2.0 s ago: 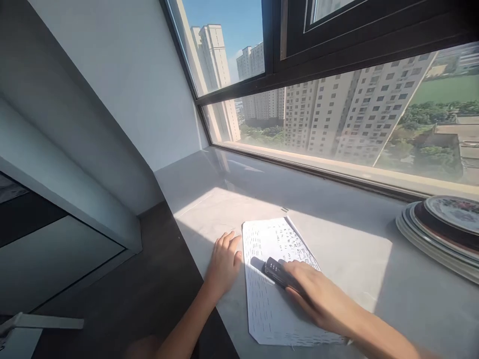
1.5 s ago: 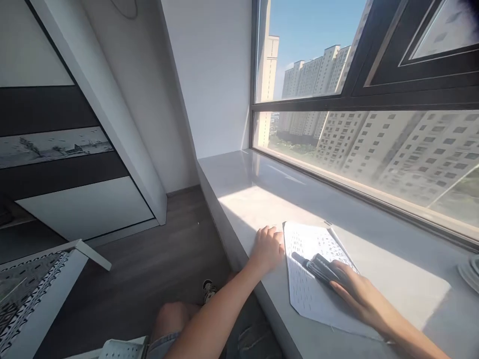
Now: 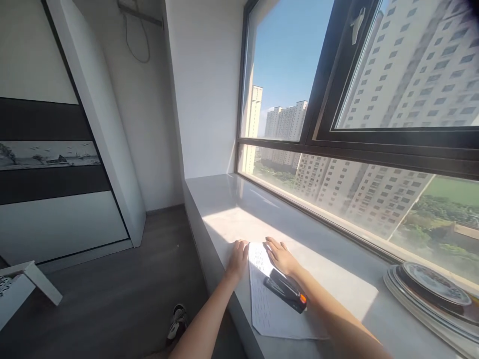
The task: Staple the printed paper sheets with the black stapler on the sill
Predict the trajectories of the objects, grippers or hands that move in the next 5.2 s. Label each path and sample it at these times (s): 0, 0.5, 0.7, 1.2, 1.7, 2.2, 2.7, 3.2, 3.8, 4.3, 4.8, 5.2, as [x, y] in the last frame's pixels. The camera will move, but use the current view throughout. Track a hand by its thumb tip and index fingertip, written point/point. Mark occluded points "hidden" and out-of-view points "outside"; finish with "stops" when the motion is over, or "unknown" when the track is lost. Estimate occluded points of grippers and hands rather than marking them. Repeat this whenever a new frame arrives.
black stapler: [287, 290] [287, 290] [287, 290] [287, 290] [287, 290] [287, 290] [287, 290] [321, 310] [382, 307] [392, 315] stops
printed paper sheets: [278, 297] [259, 300] [260, 303] [274, 306] [304, 311] [305, 310] [304, 312] [303, 307] stops
left hand: [246, 245]/[251, 248] [225, 318]/[227, 330] [235, 320]/[233, 332] [244, 263]/[248, 256] [267, 272]/[268, 259] [266, 271]/[268, 261] [267, 272]/[267, 260] stops
right hand: [268, 251]/[263, 246] [252, 253]/[247, 246] [253, 253]/[247, 245] [261, 255]/[256, 242] [295, 243]/[302, 256] [323, 240]/[323, 254] [303, 277]/[316, 275] [284, 293]/[280, 283] [331, 286]/[322, 277] [304, 259]/[313, 271] [313, 280]/[314, 281] [305, 274]/[315, 285]

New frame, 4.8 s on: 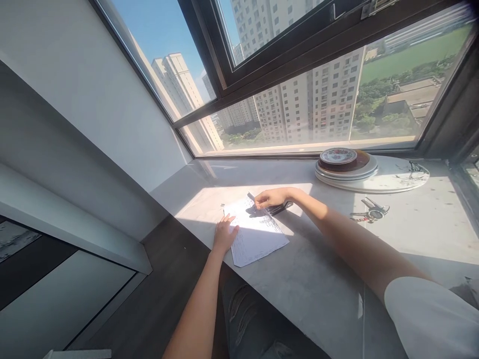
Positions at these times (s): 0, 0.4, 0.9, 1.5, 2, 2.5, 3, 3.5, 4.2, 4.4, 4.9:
black stapler: [279, 206] [279, 206] [279, 206] [279, 206] [279, 206] [279, 206] [279, 206] [279, 206] [279, 206] [268, 205] [249, 189]
right hand: [257, 210]/[262, 210] [257, 209]/[268, 211] [265, 213]/[268, 213] [264, 211]/[266, 212] [262, 209]/[263, 212] [263, 212]/[262, 213] [264, 212]/[264, 216] [266, 216]/[264, 216] [255, 211]/[258, 211] [279, 217]/[268, 208] [259, 196]/[257, 194]

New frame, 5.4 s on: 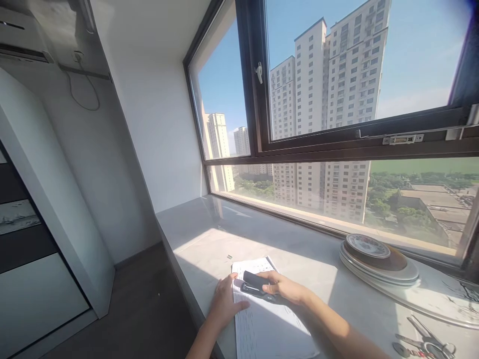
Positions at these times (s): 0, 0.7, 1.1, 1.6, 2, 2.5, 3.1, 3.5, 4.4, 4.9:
black stapler: [258, 285] [255, 283] [245, 274] [245, 281] [256, 277] [253, 274] [261, 284] [261, 284] [260, 277] [259, 270]
printed paper sheets: [268, 315] [263, 313] [255, 302] [260, 309] [259, 311] [269, 299] stops
left hand: [247, 304]/[238, 276] [246, 305]/[235, 273] [232, 266]/[237, 268] [236, 270]/[239, 277] [234, 276]/[234, 280] [254, 275]/[256, 277] [226, 265]/[230, 259] [228, 266]/[235, 257] [233, 262]/[241, 257] [241, 270]/[244, 269]
right hand: [261, 288]/[253, 286] [263, 300]/[250, 286] [263, 286]/[243, 277] [254, 291]/[240, 289] [261, 287]/[252, 277] [255, 292]/[247, 287] [276, 259]/[280, 267] [278, 261]/[273, 255] [262, 284]/[258, 272] [263, 276]/[261, 268]

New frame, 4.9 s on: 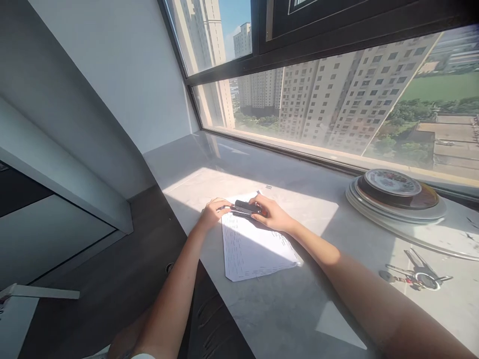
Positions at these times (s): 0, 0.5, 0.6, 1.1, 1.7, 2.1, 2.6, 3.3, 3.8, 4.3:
black stapler: [247, 209] [247, 209] [247, 208] [249, 208] [254, 209] [235, 229] [235, 229] [235, 229] [235, 229] [255, 216]
left hand: [229, 209]/[232, 208] [229, 208]/[231, 203] [227, 207]/[227, 201] [232, 223]/[234, 198] [225, 208]/[209, 216] [223, 207]/[207, 217] [192, 196]/[190, 211] [215, 202]/[210, 213] [228, 222]/[231, 217] [230, 224]/[231, 216]
right hand: [252, 215]/[250, 208] [253, 215]/[249, 208] [253, 215]/[250, 208] [250, 214]/[245, 206] [261, 217]/[265, 215] [276, 190]/[275, 189] [230, 202]/[225, 195] [242, 205]/[237, 195] [261, 197]/[262, 202] [263, 215]/[261, 207]

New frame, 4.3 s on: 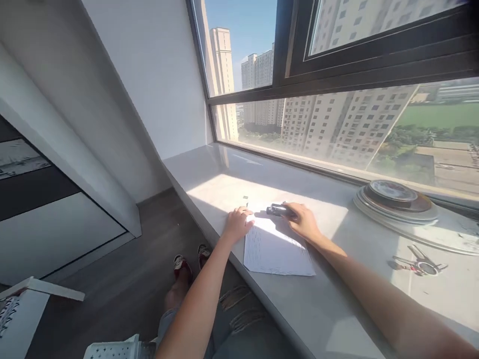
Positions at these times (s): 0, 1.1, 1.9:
black stapler: [281, 211] [304, 211] [304, 211]
left hand: [253, 221]/[254, 216] [251, 218]/[251, 215] [257, 222]/[260, 223]
right hand: [285, 214]/[283, 207] [307, 197]/[315, 212] [309, 198]/[313, 210]

